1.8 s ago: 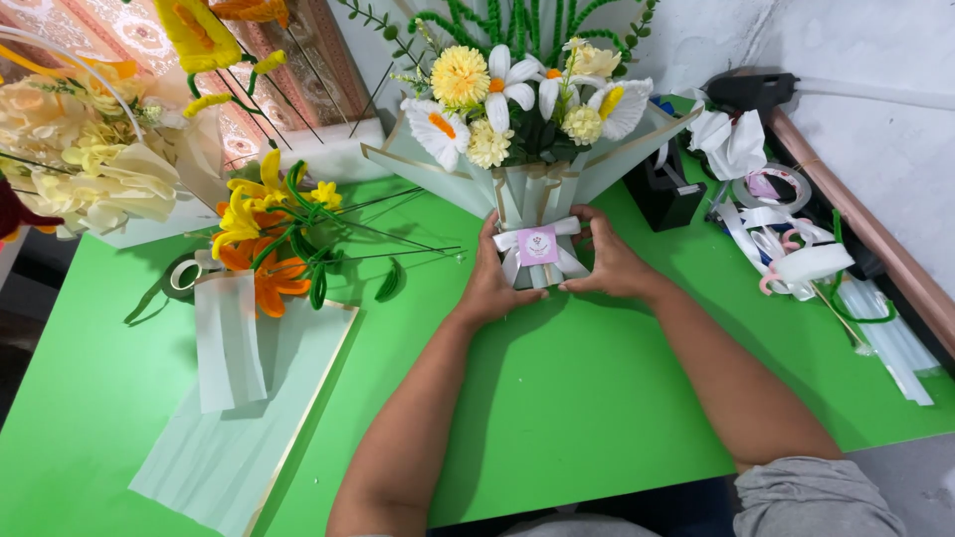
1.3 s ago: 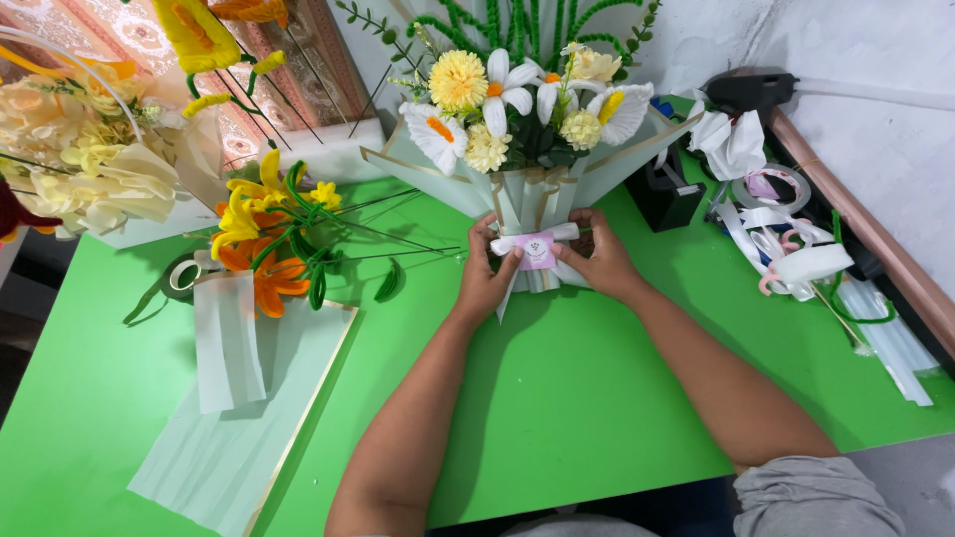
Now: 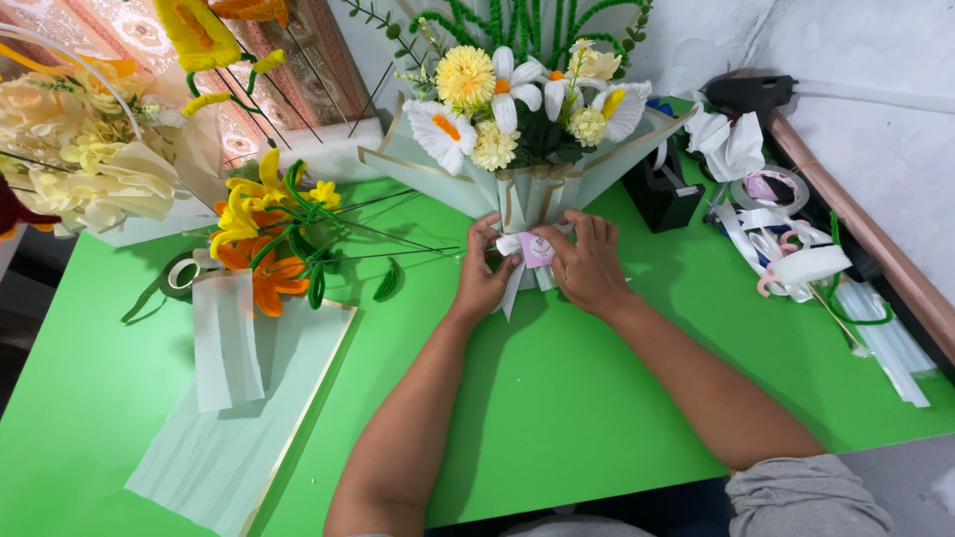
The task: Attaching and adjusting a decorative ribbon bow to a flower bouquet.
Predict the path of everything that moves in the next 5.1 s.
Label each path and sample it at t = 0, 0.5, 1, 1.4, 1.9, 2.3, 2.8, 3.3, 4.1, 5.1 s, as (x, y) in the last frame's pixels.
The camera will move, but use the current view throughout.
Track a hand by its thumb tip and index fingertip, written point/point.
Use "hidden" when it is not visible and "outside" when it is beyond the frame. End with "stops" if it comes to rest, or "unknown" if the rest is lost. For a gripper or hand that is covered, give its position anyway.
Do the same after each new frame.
right hand: (560, 251)/(539, 232) (567, 248)/(544, 231) (546, 248)/(547, 231) (539, 255)/(538, 233) (551, 248)/(548, 229) (544, 250)/(553, 230) (541, 257)/(537, 227) (536, 258)/(526, 231) (547, 249)/(543, 221) (561, 239)/(564, 219)

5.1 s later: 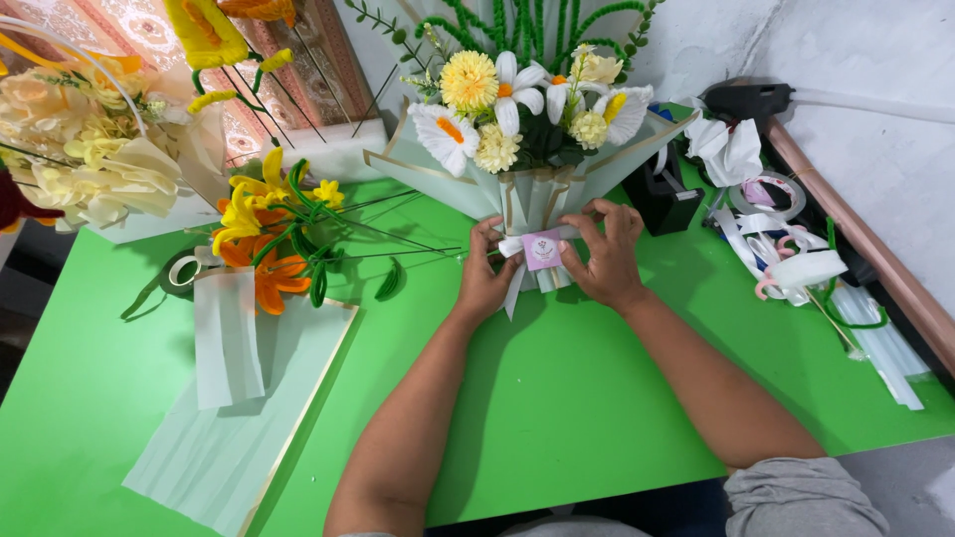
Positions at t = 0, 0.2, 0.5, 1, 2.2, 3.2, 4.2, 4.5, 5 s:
right hand: (561, 241)/(565, 221) (559, 245)/(565, 228) (554, 245)/(561, 228) (555, 244)/(566, 225) (551, 248)/(562, 231) (538, 257)/(551, 230) (537, 254)/(542, 230) (552, 245)/(567, 229) (705, 181)/(695, 179)

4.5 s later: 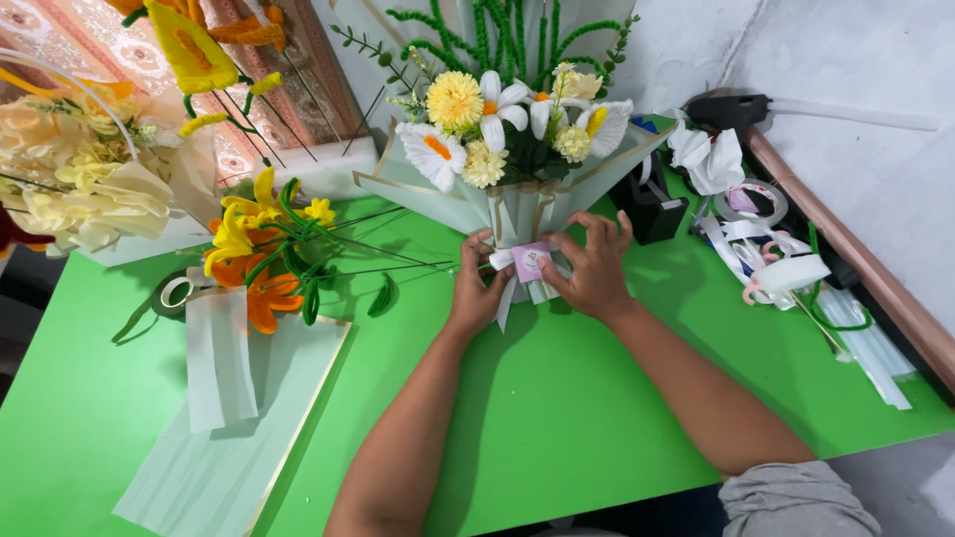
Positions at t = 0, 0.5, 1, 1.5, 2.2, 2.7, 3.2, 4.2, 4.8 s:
right hand: (540, 258)/(554, 242) (686, 192)/(676, 190) (678, 186)/(670, 195) (671, 186)/(660, 191) (671, 191)/(667, 195) (666, 194)/(664, 201) (659, 204)/(663, 215) stops

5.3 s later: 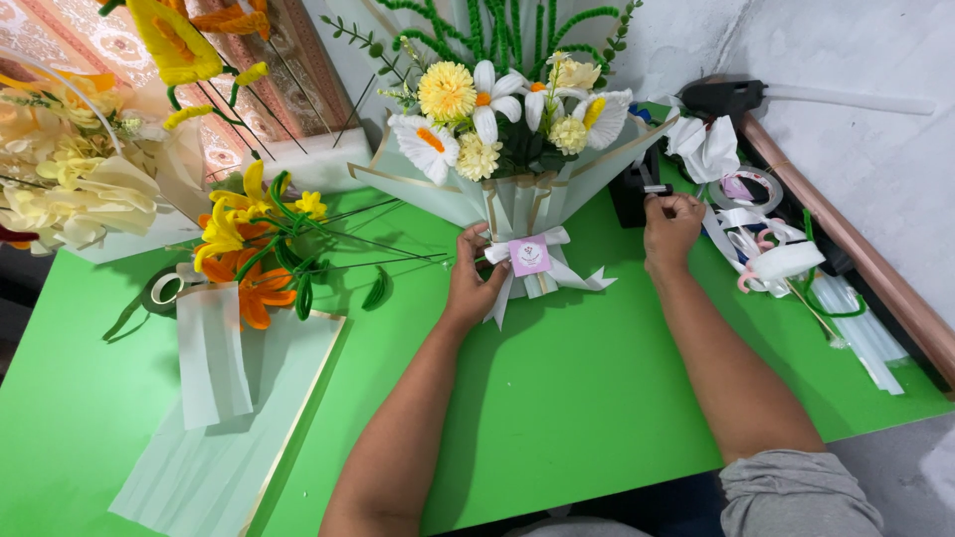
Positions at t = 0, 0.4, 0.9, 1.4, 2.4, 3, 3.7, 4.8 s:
left hand: (505, 264)/(483, 227) (504, 265)/(482, 228) (504, 265)/(482, 228) (504, 266)/(482, 228) (506, 264)/(486, 227) (508, 265)/(485, 227) (509, 265)/(485, 227) (527, 266)/(486, 226)
right hand: (654, 196)/(658, 208) (654, 196)/(659, 208) (654, 197)/(659, 208) (652, 203)/(659, 213) (597, 218)/(593, 195) (574, 257)/(568, 247) (561, 270)/(557, 254) (544, 291)/(552, 277)

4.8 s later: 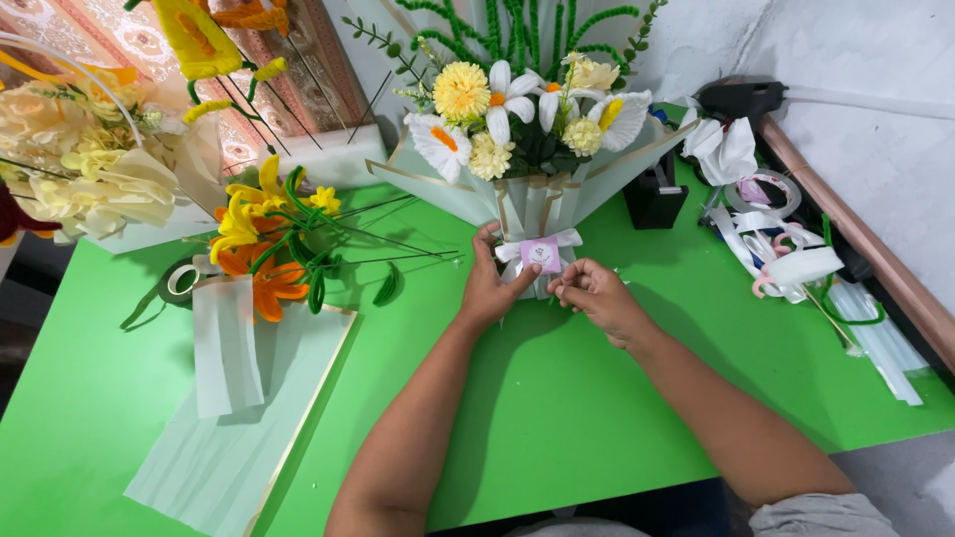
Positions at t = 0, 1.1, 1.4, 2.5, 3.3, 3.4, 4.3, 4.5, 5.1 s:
left hand: (540, 266)/(499, 225) (544, 271)/(499, 228) (543, 272)/(497, 227) (547, 286)/(498, 224) (548, 280)/(499, 224) stops
right hand: (556, 292)/(565, 278) (555, 293)/(561, 278) (555, 295)/(556, 279) (571, 281)/(556, 258) (543, 269)/(538, 241) (542, 268)/(540, 239) (548, 267)/(536, 243) (540, 267)/(539, 241) (552, 257)/(551, 231)

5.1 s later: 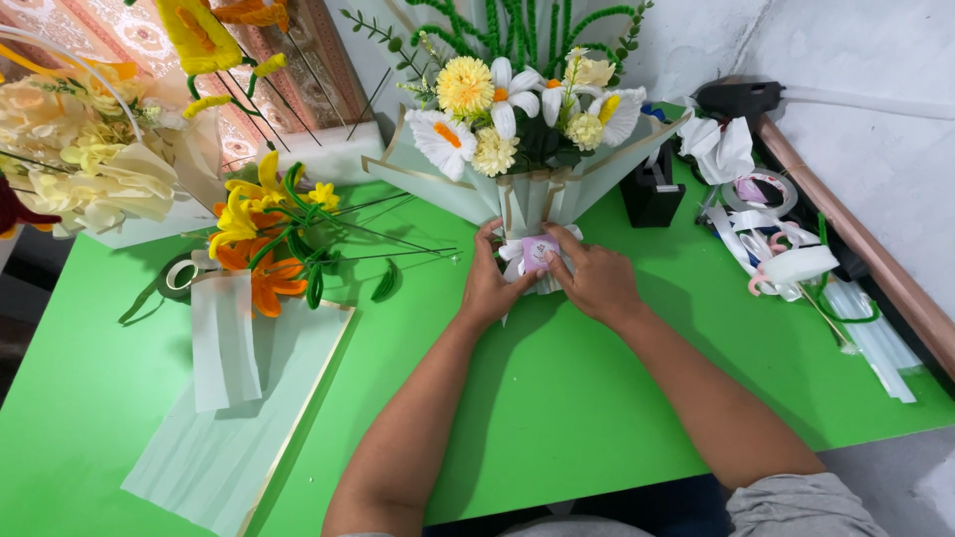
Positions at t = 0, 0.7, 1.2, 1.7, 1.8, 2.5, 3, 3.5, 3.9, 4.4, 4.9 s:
wrapped flower bouquet with ribbon bow: (533, 151) (530, 148) (532, 149) (531, 148) (531, 149) (532, 150) (534, 150) (537, 151) (533, 161) (530, 141) (526, 113)
left hand: (544, 271)/(499, 219) (541, 269)/(500, 219) (542, 269)/(501, 218) (541, 270)/(500, 220) (539, 270)/(500, 220) (538, 270)/(489, 218) (541, 274)/(489, 221) (515, 256)/(465, 225) (515, 249)/(471, 210) (495, 222)/(469, 193) (484, 168)/(461, 148)
right hand: (549, 255)/(548, 229) (541, 264)/(541, 236) (542, 263)/(539, 236) (538, 268)/(534, 238) (537, 268)/(531, 238) (542, 267)/(540, 237) (581, 223)/(601, 207) (547, 243)/(549, 228) (550, 242)/(548, 220) (538, 211)/(534, 187) (536, 196)/(537, 162)

